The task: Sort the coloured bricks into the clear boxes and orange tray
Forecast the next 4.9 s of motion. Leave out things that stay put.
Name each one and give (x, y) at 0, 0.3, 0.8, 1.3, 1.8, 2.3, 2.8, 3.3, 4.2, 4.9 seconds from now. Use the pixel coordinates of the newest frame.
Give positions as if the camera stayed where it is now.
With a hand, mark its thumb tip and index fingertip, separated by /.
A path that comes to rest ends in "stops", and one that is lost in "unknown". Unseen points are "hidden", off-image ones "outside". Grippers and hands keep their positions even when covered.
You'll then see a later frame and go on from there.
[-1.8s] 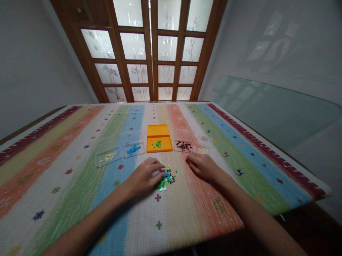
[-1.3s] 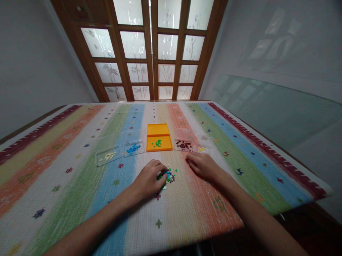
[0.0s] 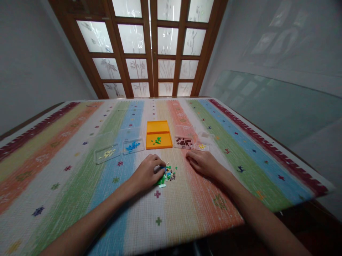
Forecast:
left hand: (164, 170)/(167, 170) (163, 166)/(166, 168) (163, 169)/(165, 167) (164, 167)/(167, 168) (164, 166)/(165, 166) (163, 166)/(165, 166) (164, 166)/(166, 165) (158, 162)/(161, 166) (152, 159)/(159, 160) (152, 159)/(154, 163)

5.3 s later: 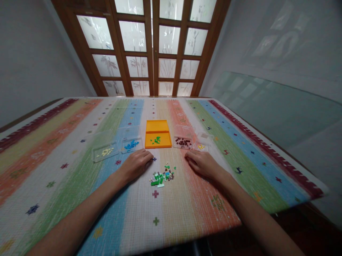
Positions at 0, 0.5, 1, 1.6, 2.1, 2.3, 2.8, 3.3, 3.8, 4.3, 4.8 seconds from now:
left hand: (150, 160)/(152, 163) (139, 149)/(143, 150) (130, 141)/(131, 141) (128, 139)/(131, 139) (126, 141)/(132, 138) (131, 141)/(136, 139) (166, 165)/(172, 167) (165, 164)/(166, 167) (172, 175)/(173, 178) (170, 174)/(170, 180) (171, 172)/(172, 176)

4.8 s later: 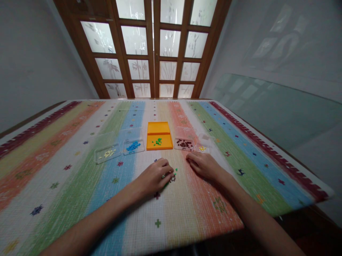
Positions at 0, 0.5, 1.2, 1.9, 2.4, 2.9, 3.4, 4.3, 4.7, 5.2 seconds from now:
small cream brick: (172, 173) (118, 144) (110, 148) hidden hidden hidden hidden hidden hidden hidden
small yellow brick: hidden hidden hidden hidden hidden hidden (149, 180) (150, 172) (196, 144) (203, 146)
left hand: (173, 174)/(174, 177) (119, 147)/(120, 146) (107, 150)/(112, 150) (140, 164)/(129, 176) (136, 159)/(139, 162) (135, 162)/(145, 153) (132, 162)/(143, 158) (130, 164)/(144, 161) (135, 165)/(146, 164) (133, 164)/(146, 160)
right hand: (190, 160)/(189, 163) (190, 160)/(189, 163) (190, 160)/(189, 163) (182, 163)/(181, 165) (171, 169)/(167, 172) (166, 173)/(164, 174) (153, 183)/(152, 184) (153, 176)/(153, 176) (194, 146)/(195, 147) (204, 146)/(202, 146)

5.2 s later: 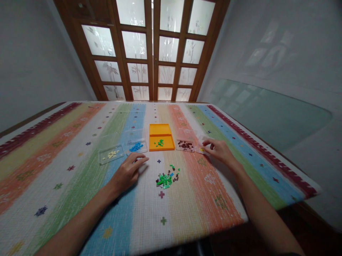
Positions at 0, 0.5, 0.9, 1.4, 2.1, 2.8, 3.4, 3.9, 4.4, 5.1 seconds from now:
bunch of small green bricks: (172, 166) (172, 166) (172, 166) (172, 166) (171, 169) (173, 168) (173, 167) (171, 149) (165, 142) (165, 144)
left hand: (137, 165)/(150, 160) (142, 165)/(148, 164) (143, 166)/(147, 166) (144, 166)/(148, 167) (146, 167)/(139, 176) (146, 167)/(139, 176) (147, 169)/(139, 177) stops
right hand: (204, 147)/(202, 147) (199, 151)/(195, 152) (186, 162)/(185, 166) (182, 169)/(176, 170) (177, 170)/(168, 171) (176, 169)/(170, 170) (177, 166)/(173, 170) (171, 154)/(170, 153) (167, 143)/(166, 145) (180, 183)/(173, 171)

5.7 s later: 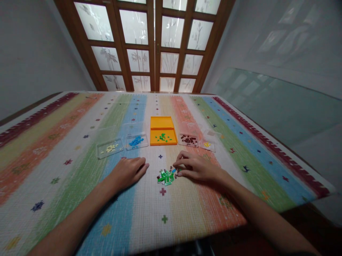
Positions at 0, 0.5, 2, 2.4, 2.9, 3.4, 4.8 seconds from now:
bunch of small brown bricks: (176, 173) (176, 169) (182, 152) (195, 136) (195, 137) hidden hidden
right hand: (179, 174)/(173, 170) (177, 171)/(173, 171) (181, 154)/(182, 157) (194, 135)/(194, 138) (195, 136)/(193, 137) (193, 142)/(187, 139) (174, 166)/(173, 170)

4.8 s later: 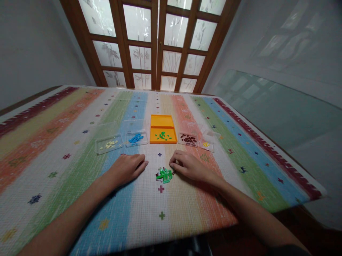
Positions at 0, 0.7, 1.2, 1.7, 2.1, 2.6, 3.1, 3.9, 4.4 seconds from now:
small brown brick: (174, 174) (174, 174) (173, 173) (173, 173) (183, 153) (192, 138) hidden hidden hidden
small brown brick: hidden hidden hidden hidden (175, 161) (175, 161) (175, 161) (183, 148) (193, 138)
right hand: (172, 164)/(172, 168) (177, 169)/(176, 172) (175, 178)/(171, 176) (176, 172)/(172, 175) (185, 154)/(184, 157) (193, 139)/(189, 139) (184, 152)/(178, 149) (184, 152)/(183, 153) (194, 139)/(191, 138)

